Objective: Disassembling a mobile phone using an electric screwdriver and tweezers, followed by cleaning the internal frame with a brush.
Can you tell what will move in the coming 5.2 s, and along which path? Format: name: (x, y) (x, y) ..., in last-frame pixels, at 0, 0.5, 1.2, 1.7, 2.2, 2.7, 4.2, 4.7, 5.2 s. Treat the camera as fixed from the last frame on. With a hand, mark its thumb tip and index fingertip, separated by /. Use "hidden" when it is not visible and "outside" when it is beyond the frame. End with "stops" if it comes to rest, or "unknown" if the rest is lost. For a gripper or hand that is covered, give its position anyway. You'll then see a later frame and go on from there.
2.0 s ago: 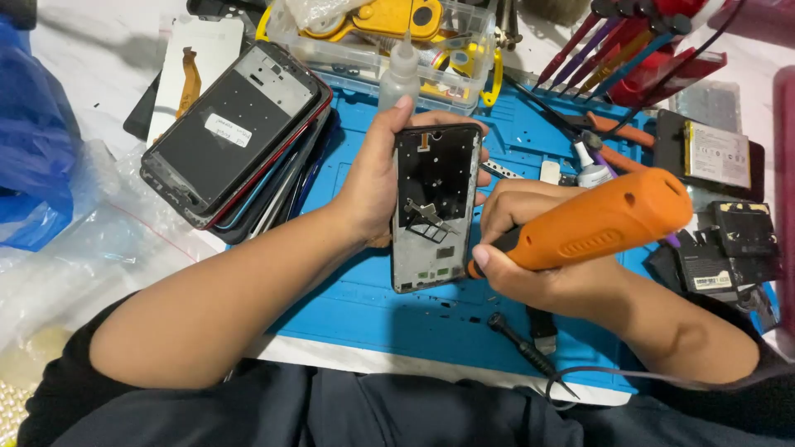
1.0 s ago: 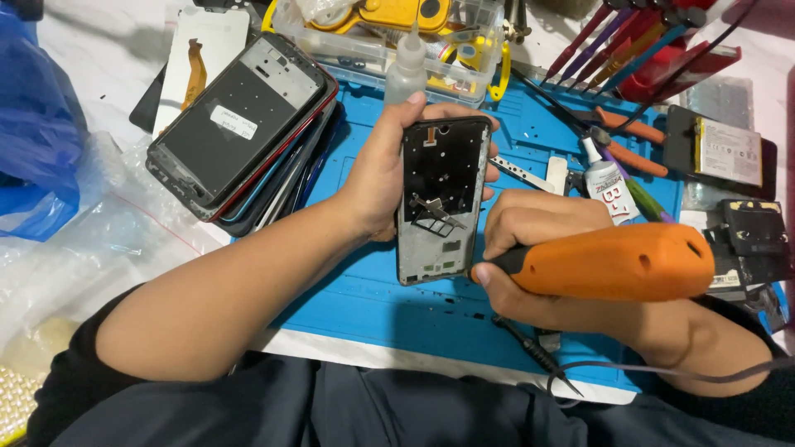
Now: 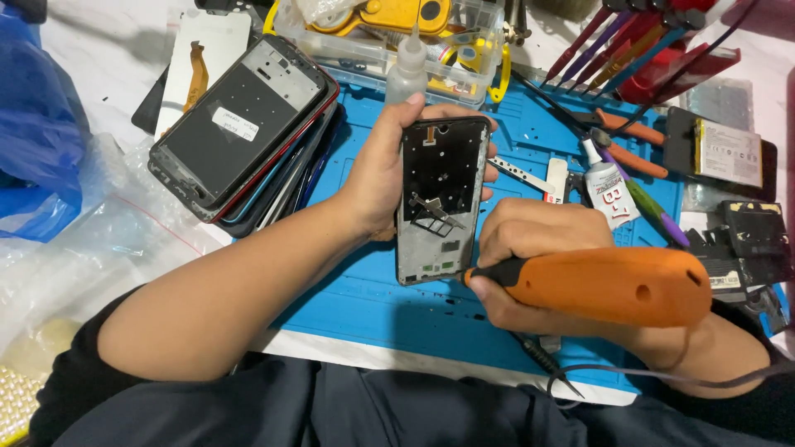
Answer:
orange electric rotary tool: (594, 284) (591, 296) (591, 289) (582, 299) (632, 307) (656, 326) (644, 325) (604, 282) (607, 251)
right hand: (465, 277)/(493, 280) (465, 280)/(489, 281) (465, 278)/(487, 280) (457, 291)/(483, 284) (495, 267)/(521, 271) (513, 255)/(535, 254) (507, 251)/(531, 253) (483, 259)/(517, 272) (488, 251)/(518, 262)

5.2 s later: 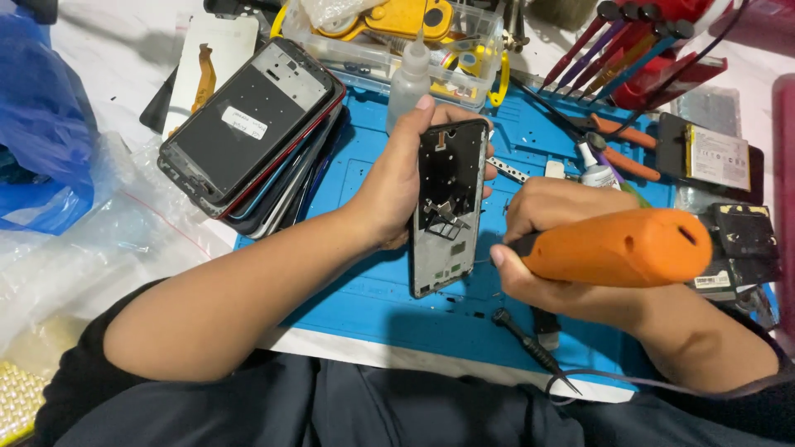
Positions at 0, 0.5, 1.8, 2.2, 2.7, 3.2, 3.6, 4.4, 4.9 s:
black and silver phone frame: (448, 207) (448, 206) (482, 382) (438, 261) (422, 229) (420, 244) (416, 247) (423, 270) (430, 274)
orange electric rotary tool: (605, 248) (593, 241) (736, 286) (714, 267) (685, 274) (756, 262) (746, 278) (675, 297) (675, 306)
left hand: (430, 101)/(482, 132) (426, 97)/(484, 132) (469, 390)/(532, 276) (378, 102)/(471, 113) (365, 85)/(442, 115) (351, 94)/(449, 113) (348, 86)/(448, 105) (362, 112)/(462, 132) (371, 118)/(466, 135)
right hand: (491, 248)/(520, 260) (480, 255)/(505, 263) (663, 260)/(652, 233) (615, 243)/(676, 207) (599, 227)/(659, 212) (671, 235)/(704, 219) (663, 259)/(689, 228) (607, 282)/(621, 245) (598, 287)/(607, 252)

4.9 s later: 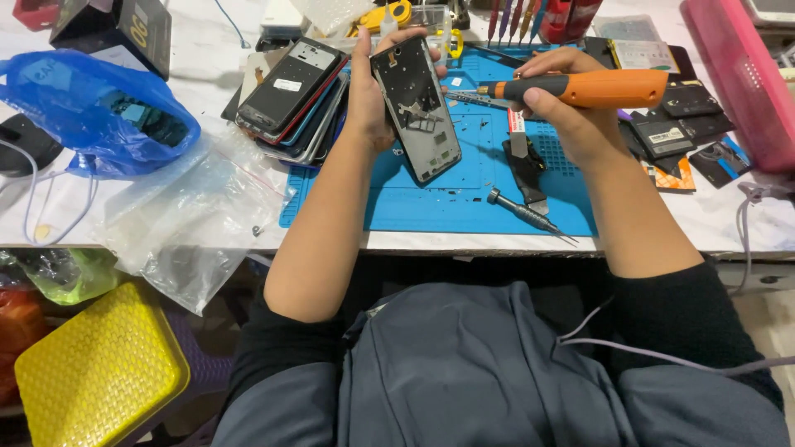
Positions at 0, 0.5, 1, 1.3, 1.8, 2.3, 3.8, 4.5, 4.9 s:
black and silver phone frame: (416, 109) (428, 113) (423, 111) (422, 110) (426, 110) (427, 145) stops
orange electric rotary tool: (584, 89) (570, 96) (582, 93) (595, 88) (615, 66) (602, 141) (577, 257) (598, 191) (558, 2)
left hand: (362, 33)/(423, 37) (378, 34)/(420, 40) (373, 32)/(426, 37) (371, 32)/(426, 37) (372, 36)/(409, 43) (404, 70)/(396, 63) (325, 241)/(347, 243) (393, 176)/(388, 147) (413, 117)/(384, 114)
right hand: (530, 96)/(531, 77) (515, 100)/(518, 80) (530, 94)/(527, 77) (535, 99)/(537, 86) (559, 77)/(568, 98) (597, 161)/(594, 148) (596, 256)/(601, 251) (606, 189)/(606, 177) (528, 4)/(524, 21)

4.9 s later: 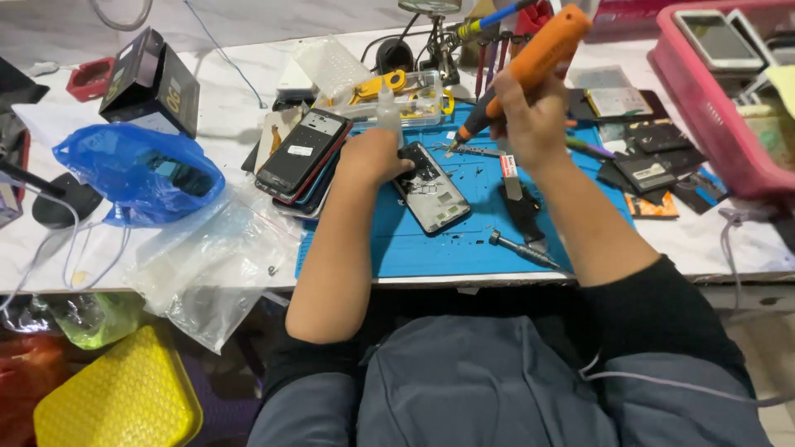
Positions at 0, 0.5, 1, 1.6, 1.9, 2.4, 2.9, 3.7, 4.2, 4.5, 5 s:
black and silver phone frame: (430, 187) (447, 198) (454, 201) (434, 147) (440, 148) (434, 150) (420, 139) stops
orange electric rotary tool: (524, 71) (494, 120) (524, 103) (518, 102) (523, 101) (554, 92) (553, 103) (543, 109) (551, 105) (545, 103) (553, 102)
left hand: (412, 165)/(387, 163) (417, 158)/(398, 169) (425, 167)/(406, 175) (406, 97)/(408, 105) (413, 102)/(424, 103) (430, 113)/(429, 89) (366, 98)/(408, 83) (376, 100)/(418, 85) (376, 100)/(417, 84) (374, 100)/(416, 83) (359, 111)/(387, 76)
right hand: (498, 74)/(499, 85) (485, 105)/(487, 128) (511, 94)/(516, 107) (505, 100)/(517, 102) (513, 95)/(520, 94) (533, 85)/(557, 80) (514, 106)/(516, 87) (502, 113)/(506, 99) (511, 112)/(515, 101) (508, 112)/(514, 105) (507, 103)/(513, 97)

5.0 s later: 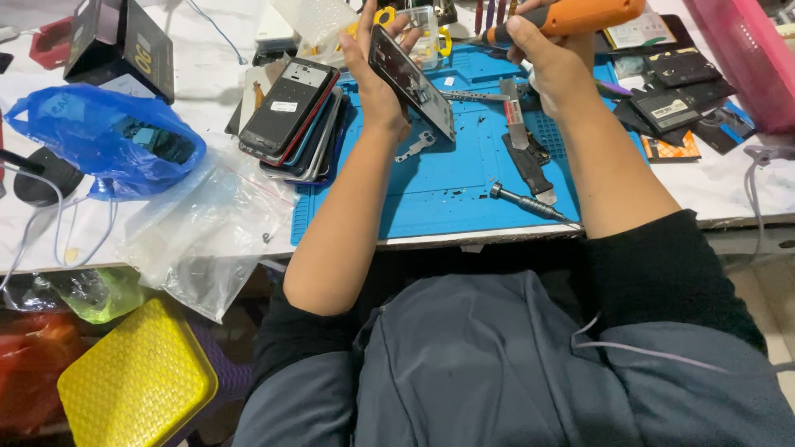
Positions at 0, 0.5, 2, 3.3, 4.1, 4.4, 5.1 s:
black and silver phone frame: (411, 82) (422, 69) (369, 55) (370, 58) (382, 62) (389, 84) (441, 253)
orange electric rotary tool: (568, 19) outside (525, 15) (463, 115) stops
curved metal tweezers: (476, 97) (476, 97) (476, 97) (476, 97) hidden hidden (615, 126)
left hand: (340, 46)/(370, 2) (445, 54)/(436, 45) (295, 31)/outside (302, 26)/outside (312, 26)/outside (322, 46)/(399, 14) (375, 193)/(482, 177)
right hand: (512, 25)/(520, 16) (534, 9)/outside (520, 57)/outside (519, 149)/(529, 131) (491, 90)/(480, 82) (493, 101)/(488, 92) (570, 150)/(588, 107)

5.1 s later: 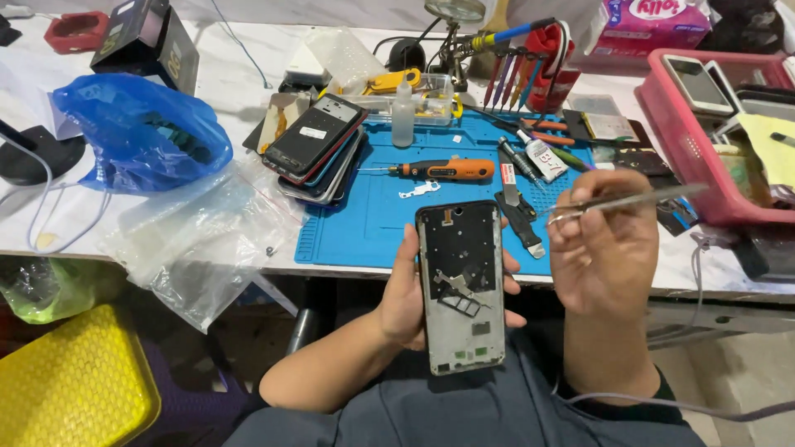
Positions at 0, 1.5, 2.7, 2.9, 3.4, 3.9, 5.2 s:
black and silver phone frame: (461, 287) (484, 247) (494, 257) (493, 255) (500, 250) stops
curved metal tweezers: (627, 201) (537, 266) (530, 268) (523, 269) (529, 276) (529, 287) (527, 281)
left hand: (411, 225)/(502, 226) (447, 245)/(485, 232) (447, 244)/(490, 237) (448, 250)/(486, 231) (452, 250)/(493, 237) (450, 250)/(480, 256) (449, 249)/(489, 240)
right hand: (586, 214)/(601, 184) (495, 246)/(506, 238) (497, 245)/(505, 235) (490, 248)/(498, 239) (494, 251)/(505, 246) (488, 264)/(499, 255) (488, 258)/(503, 253)

